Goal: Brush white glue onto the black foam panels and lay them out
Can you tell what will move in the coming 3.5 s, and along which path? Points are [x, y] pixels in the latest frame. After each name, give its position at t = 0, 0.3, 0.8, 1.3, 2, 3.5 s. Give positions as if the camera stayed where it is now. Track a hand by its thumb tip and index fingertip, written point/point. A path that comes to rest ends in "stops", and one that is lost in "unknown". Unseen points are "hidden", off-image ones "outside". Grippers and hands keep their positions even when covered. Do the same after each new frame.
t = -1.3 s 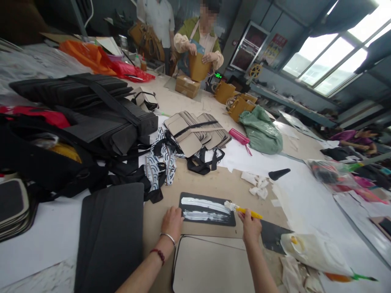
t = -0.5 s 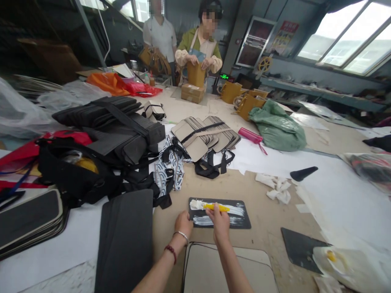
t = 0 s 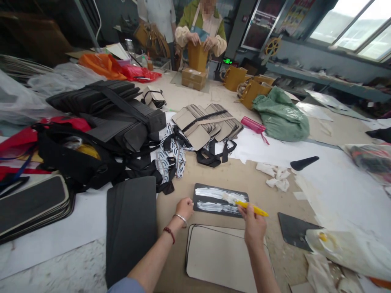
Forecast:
yellow-handled glue brush: [246, 206] [208, 208] [262, 219] [264, 213] [259, 197] [264, 216]
right hand: [249, 204]/[246, 206] [208, 207]/[207, 204] [264, 217]/[261, 218] [270, 214]/[266, 214] [263, 195]/[258, 196] [269, 214]/[262, 215]

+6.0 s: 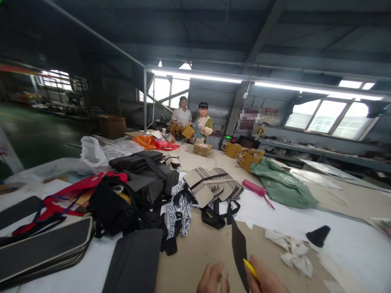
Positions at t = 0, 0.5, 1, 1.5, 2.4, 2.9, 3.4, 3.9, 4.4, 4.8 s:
black foam panel: hidden [258, 257] [253, 290] outside outside outside outside outside outside outside

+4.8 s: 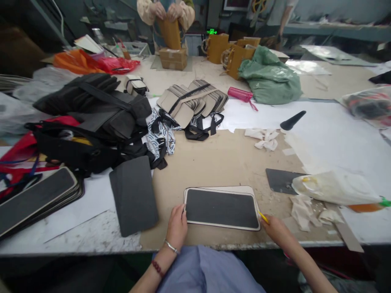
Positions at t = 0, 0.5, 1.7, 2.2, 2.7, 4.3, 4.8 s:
yellow-handled glue brush: [264, 218] [264, 218] [257, 157] [253, 186] [204, 194] hidden hidden
black foam panel: [222, 209] [218, 209] [214, 162] [197, 156] stops
beige rounded panel: [222, 210] [218, 210] [215, 161] [197, 156] stops
left hand: [182, 212]/[186, 205] [184, 203]/[183, 207] unknown
right hand: [259, 218]/[258, 222] [255, 218]/[262, 227] [253, 156]/[251, 162] [254, 174]/[248, 182] [203, 190]/[206, 191] unknown

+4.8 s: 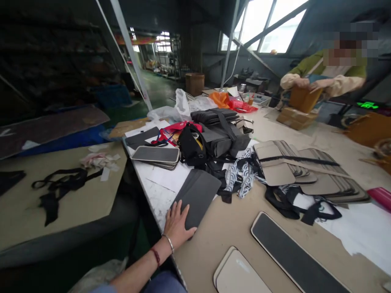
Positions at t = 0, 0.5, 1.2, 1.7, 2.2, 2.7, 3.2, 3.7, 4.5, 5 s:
yellow-handled glue brush: hidden [235, 226] [198, 192] [214, 172] [197, 181] [219, 183] [207, 205] [188, 235] [201, 212] [188, 213]
left hand: [191, 228]/[188, 206] [182, 238]/[190, 233] [182, 234]/[189, 229] [183, 234]/[189, 229] [185, 235]/[190, 230] [184, 235]/[190, 229] [183, 239]/[187, 225] [168, 231]/[182, 213] [172, 233]/[179, 228] [166, 224]/[173, 221]

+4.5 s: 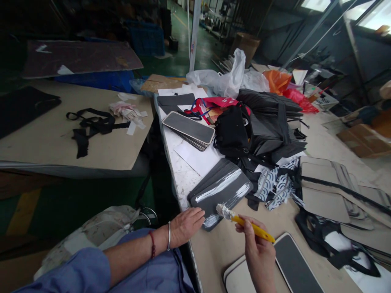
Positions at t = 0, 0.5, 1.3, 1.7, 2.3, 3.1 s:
yellow-handled glue brush: [245, 223] [225, 213] [254, 183] [250, 190] [217, 203] [234, 207]
left hand: [199, 223]/[206, 220] [195, 212]/[201, 210] [196, 214]/[201, 214] [195, 215]/[200, 213] [192, 220]/[200, 214] [190, 222]/[200, 215]
right hand: [248, 223]/[243, 218] [229, 210]/[226, 209] [252, 185]/[251, 180] [247, 192]/[246, 187] [222, 201]/[219, 201] [236, 208]/[232, 203]

